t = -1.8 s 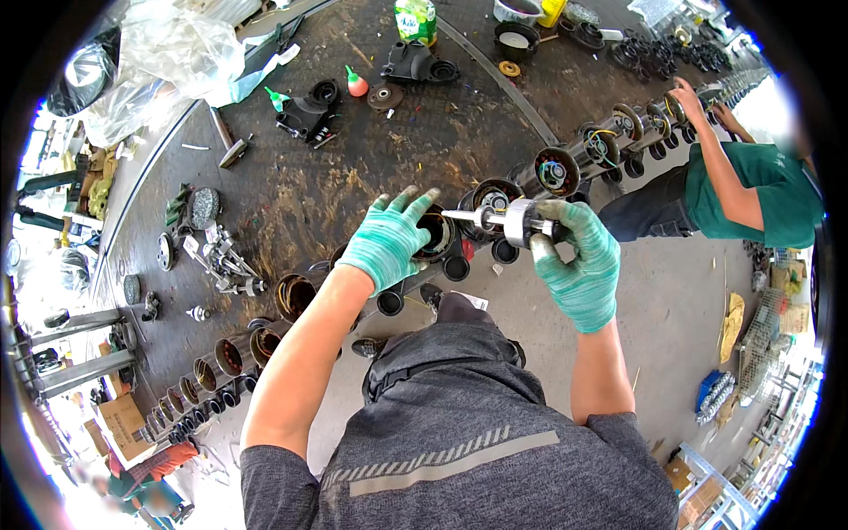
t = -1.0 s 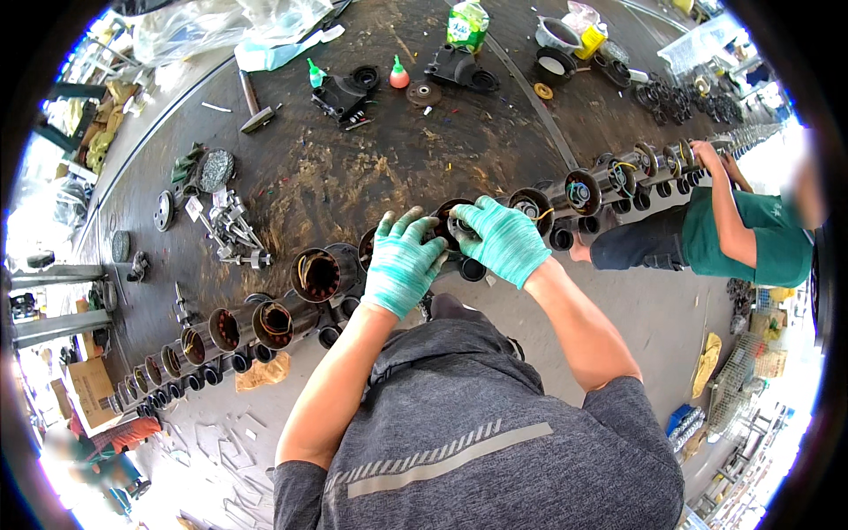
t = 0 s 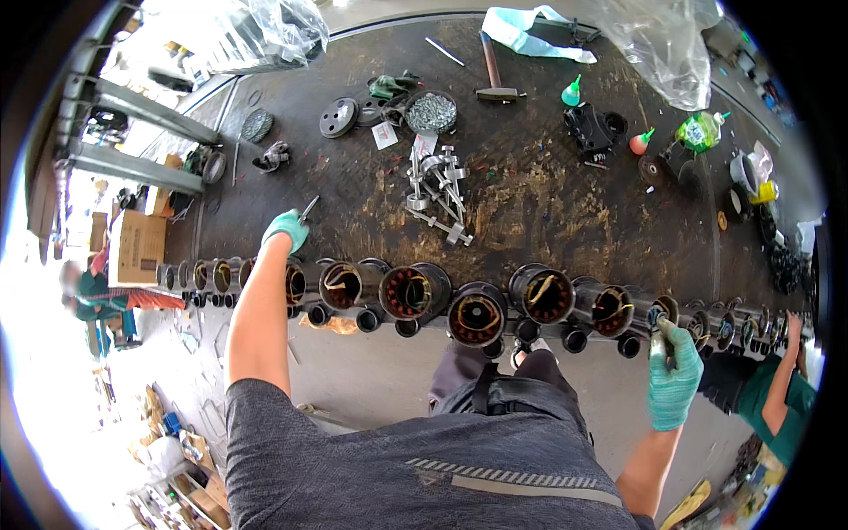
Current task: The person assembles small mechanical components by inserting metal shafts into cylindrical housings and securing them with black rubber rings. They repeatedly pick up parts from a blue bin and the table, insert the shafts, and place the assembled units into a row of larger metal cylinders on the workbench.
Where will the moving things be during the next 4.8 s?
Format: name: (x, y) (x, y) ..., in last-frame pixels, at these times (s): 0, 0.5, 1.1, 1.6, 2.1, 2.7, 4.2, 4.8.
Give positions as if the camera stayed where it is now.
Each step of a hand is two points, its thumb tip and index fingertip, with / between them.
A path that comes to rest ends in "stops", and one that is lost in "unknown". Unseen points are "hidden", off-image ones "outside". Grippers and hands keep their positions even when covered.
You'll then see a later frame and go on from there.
metal rotor shaft: (302, 215) (302, 205) (694, 374) (720, 380) (710, 370) (693, 364) (604, 322) (608, 329)
left hand: (307, 229)/(297, 223) (298, 219)/(295, 211) (622, 327)/(619, 305) (596, 316)/(588, 292) (599, 297)/(586, 288) (595, 303)/(600, 288) (617, 285)/(613, 280) (440, 219)/(444, 201)
right hand: (658, 341)/(662, 324) (598, 361)/(605, 340) (592, 356)/(622, 336) (689, 388)/(703, 379) (680, 374)/(693, 366) (665, 374)/(682, 362) (588, 349)/(613, 312) (617, 342)/(625, 331)

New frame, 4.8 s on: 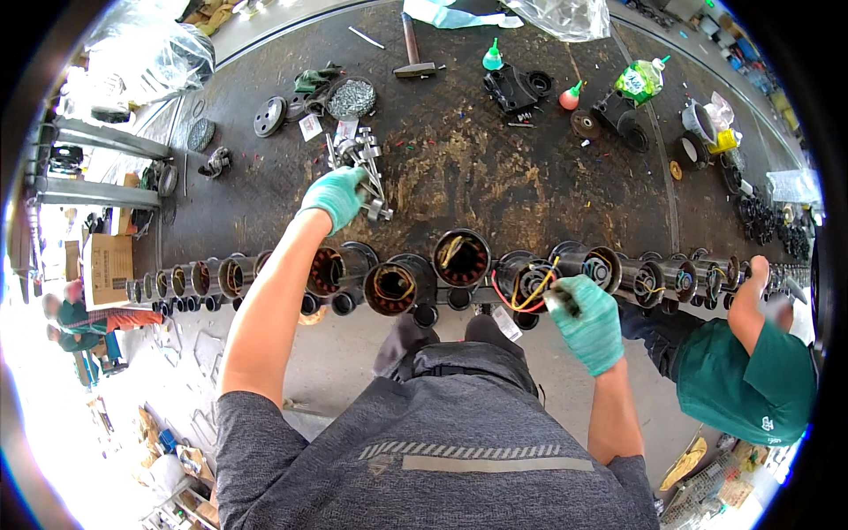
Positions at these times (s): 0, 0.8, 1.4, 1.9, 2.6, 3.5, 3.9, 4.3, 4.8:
metal rotor shaft: (363, 189) (372, 189) (334, 153) (358, 216) (553, 327) (474, 274) (478, 272) (477, 272) (465, 280)
left hand: (362, 199)/(365, 181) (393, 215)/(399, 213) (326, 159)/(327, 148) (344, 206)/(332, 183) (484, 267)/(468, 232) (444, 284)/(448, 265) (448, 285)/(451, 262) (448, 287)/(456, 265) (386, 221)/(381, 205)
right hand: (548, 299)/(556, 286) (422, 342)/(429, 327) (464, 315)/(470, 298) (472, 330)/(476, 315) (519, 315)/(556, 273) (464, 281)/(480, 254) (469, 277)/(483, 254) (476, 278)/(485, 251) (480, 292)/(489, 260)

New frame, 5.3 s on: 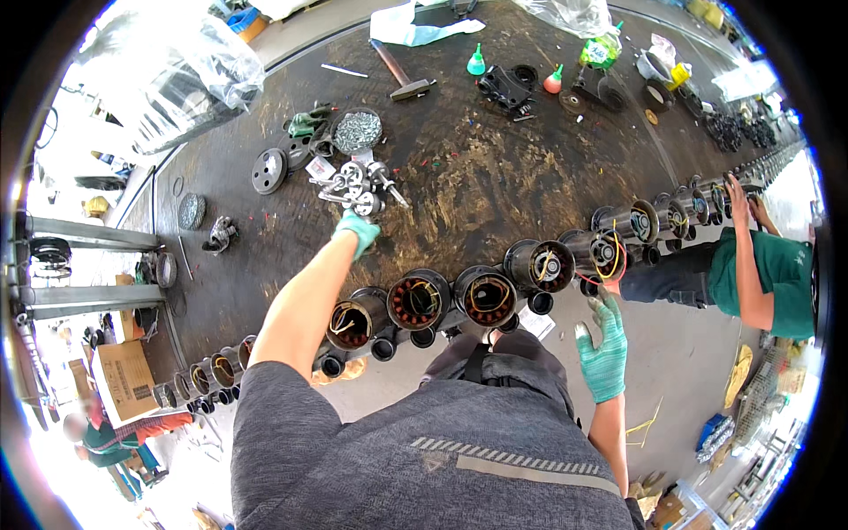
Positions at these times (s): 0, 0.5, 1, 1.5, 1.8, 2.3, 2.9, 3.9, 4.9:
metal rotor shaft: (364, 204) (252, 181) (524, 292) (626, 302) (591, 340) (573, 324) (502, 292) (484, 297) hidden
left hand: (375, 225)/(364, 218) (258, 165)/(261, 176) (530, 301)/(518, 257) (474, 340)/(466, 294) (472, 329)/(466, 300) (475, 309)/(462, 299) (518, 331)/(514, 319) (426, 350)/(426, 337) (395, 383)/(390, 367)
right hand: (581, 328)/(591, 301) (553, 309)/(556, 287) (514, 309)/(505, 259) (597, 329)/(613, 267) (564, 349)/(578, 316) (550, 328)/(572, 296) (502, 302)/(499, 269) (492, 304)/(483, 276) (332, 228)/(340, 214)

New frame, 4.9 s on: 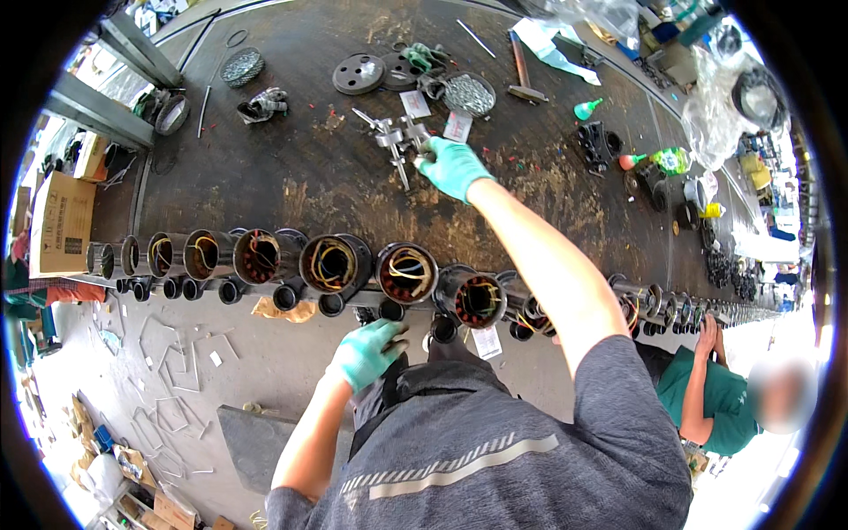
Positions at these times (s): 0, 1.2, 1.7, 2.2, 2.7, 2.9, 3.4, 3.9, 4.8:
metal rotor shaft: (419, 140) (493, 107) (651, 295) (611, 375) (589, 387) (599, 387) (551, 320) (560, 336) (508, 298)
left hand: (402, 347)/(403, 328) (419, 344)/(426, 319) (472, 319)/(472, 288) (457, 310)/(455, 297) (474, 306)/(463, 293) (462, 321)/(457, 303) (453, 341)/(460, 322) (447, 323)/(459, 294) (433, 305)/(444, 301)
right hand: (416, 163)/(424, 155) (504, 133)/(509, 121) (603, 300)/(648, 250) (573, 390)/(605, 342) (549, 391)/(582, 358) (565, 392)/(586, 358) (523, 317)/(548, 290) (532, 332)/(559, 311) (483, 301)/(502, 268)

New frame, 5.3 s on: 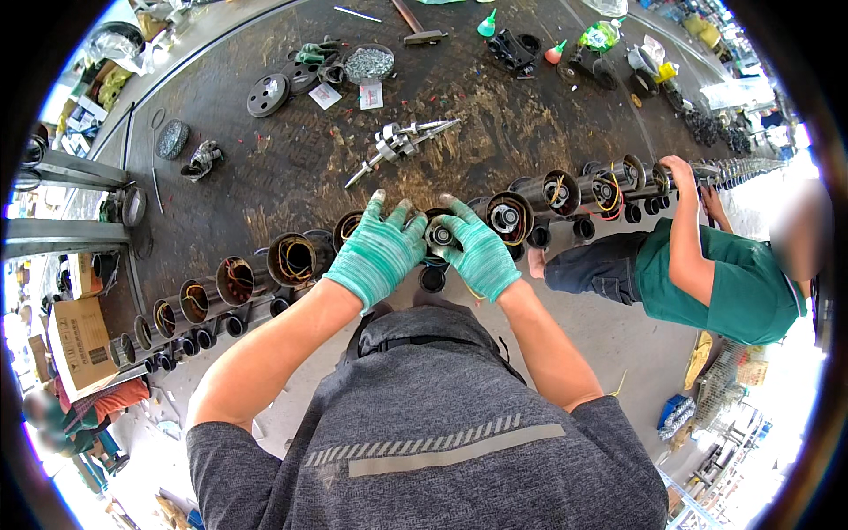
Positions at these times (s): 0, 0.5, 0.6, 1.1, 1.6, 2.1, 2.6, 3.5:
metal rotor shaft: (424, 132) (424, 132) (410, 130) (381, 147) (270, 157) (311, 180) (463, 272) (424, 269)
pair of metal rotor shafts: (387, 147) (387, 147) (387, 147) (347, 164) (302, 186) (287, 196) (209, 197) (216, 202)
left hand: (404, 257)/(416, 244) (399, 275)/(408, 232) (399, 286)/(401, 240) (309, 334)/(297, 310) (296, 228)/(280, 195) (239, 248)/(228, 202) (190, 220)/(190, 195) (321, 240)/(324, 226)
right hand: (439, 253)/(440, 221) (424, 173)/(418, 152) (421, 159)/(401, 125) (390, 161)/(384, 137) (237, 227)/(243, 166) (257, 180)/(266, 185) (424, 319)/(426, 267) (441, 306)/(448, 264)

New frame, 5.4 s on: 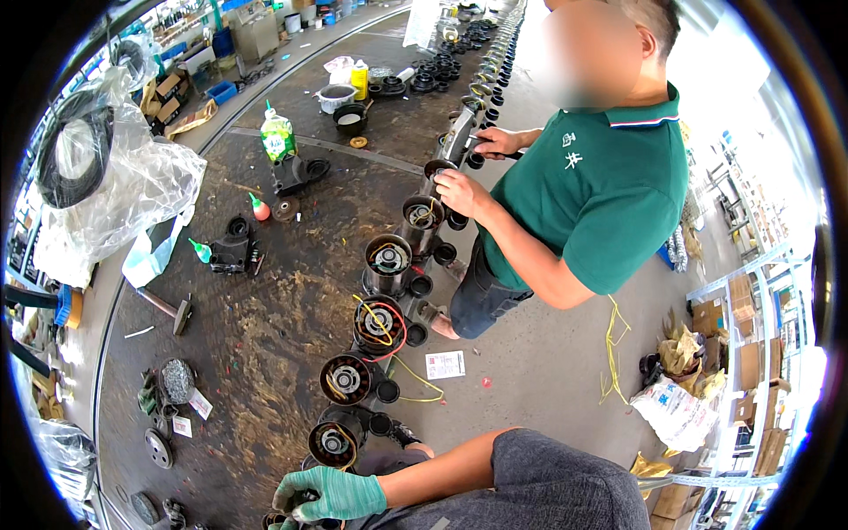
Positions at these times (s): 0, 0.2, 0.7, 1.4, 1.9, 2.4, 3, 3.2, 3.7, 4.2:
metal rotor shaft: (299, 501) (308, 508) (332, 526) outside outside outside (366, 514) (335, 520) (285, 512) (281, 511)
left hand: (306, 525)/(292, 517) (309, 529)/(294, 521) outside outside outside outside (290, 528)/(263, 513) (277, 507)/(265, 499) (267, 501)/(257, 493) (266, 501)/(257, 495)
right hand: (300, 514)/(279, 507) (298, 512)/(282, 508) (317, 513)/(301, 510) outside/(320, 521) outside outside (386, 512)/(373, 504) (352, 519)/(335, 514) (287, 517)/(271, 501) (286, 515)/(280, 502)

